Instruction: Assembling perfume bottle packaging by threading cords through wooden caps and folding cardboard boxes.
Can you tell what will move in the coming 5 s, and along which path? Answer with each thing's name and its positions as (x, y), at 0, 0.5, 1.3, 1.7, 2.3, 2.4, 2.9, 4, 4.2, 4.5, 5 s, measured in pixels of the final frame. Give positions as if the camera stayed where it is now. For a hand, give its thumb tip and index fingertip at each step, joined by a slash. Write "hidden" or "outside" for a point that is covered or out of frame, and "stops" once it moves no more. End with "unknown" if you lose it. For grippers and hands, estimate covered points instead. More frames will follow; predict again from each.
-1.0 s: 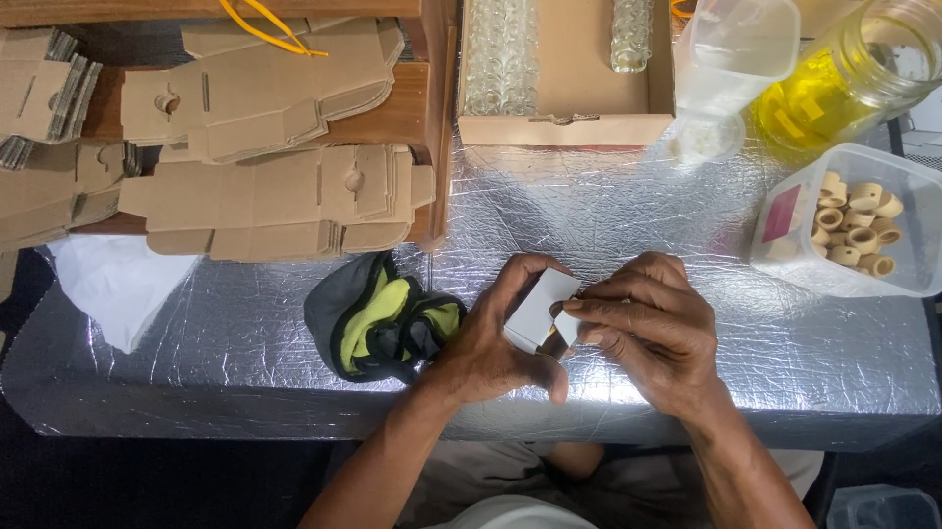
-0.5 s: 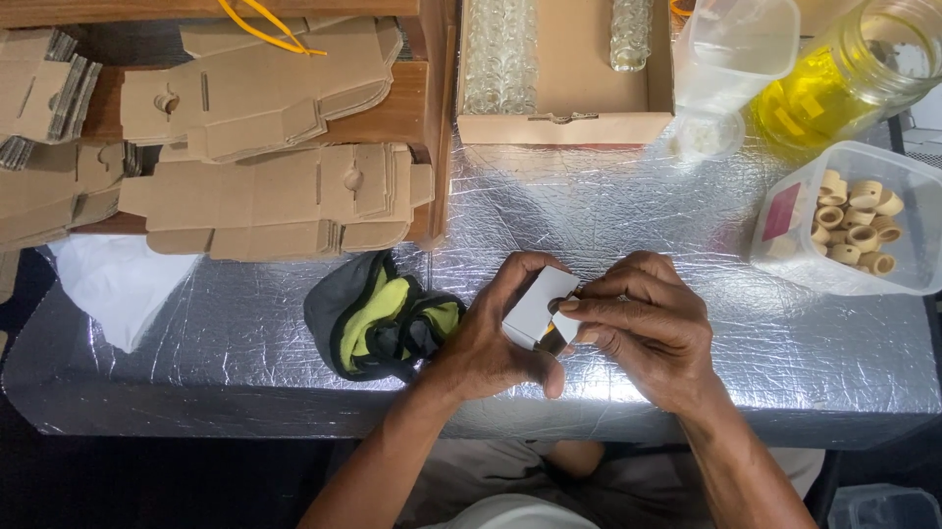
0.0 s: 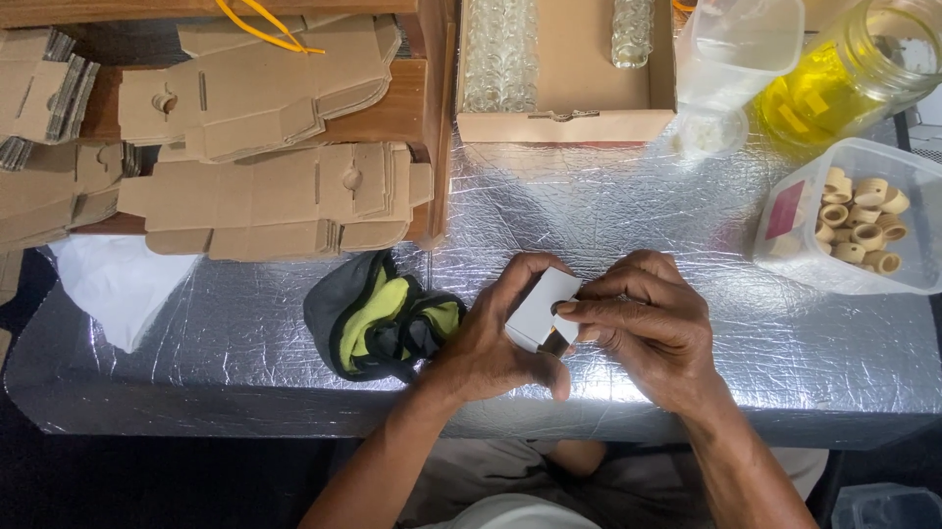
small white cardboard box: (543, 312) (555, 325) (577, 306) (586, 312) (637, 300) (658, 305) (931, 389) outside outside outside outside
left hand: (569, 401)/(569, 278) (591, 378)/(595, 276) (568, 288)/(549, 245) (589, 279)/(578, 247) (596, 263)/(609, 254) (612, 271)/(630, 254) (927, 464)/(895, 343) outside outside outside outside
right hand: (579, 330)/(564, 312) (588, 330)/(591, 306) (551, 344)/(592, 247) (553, 353)/(581, 260) (632, 375)/(692, 243) (665, 352)/(709, 245) outside outside outside outside outside

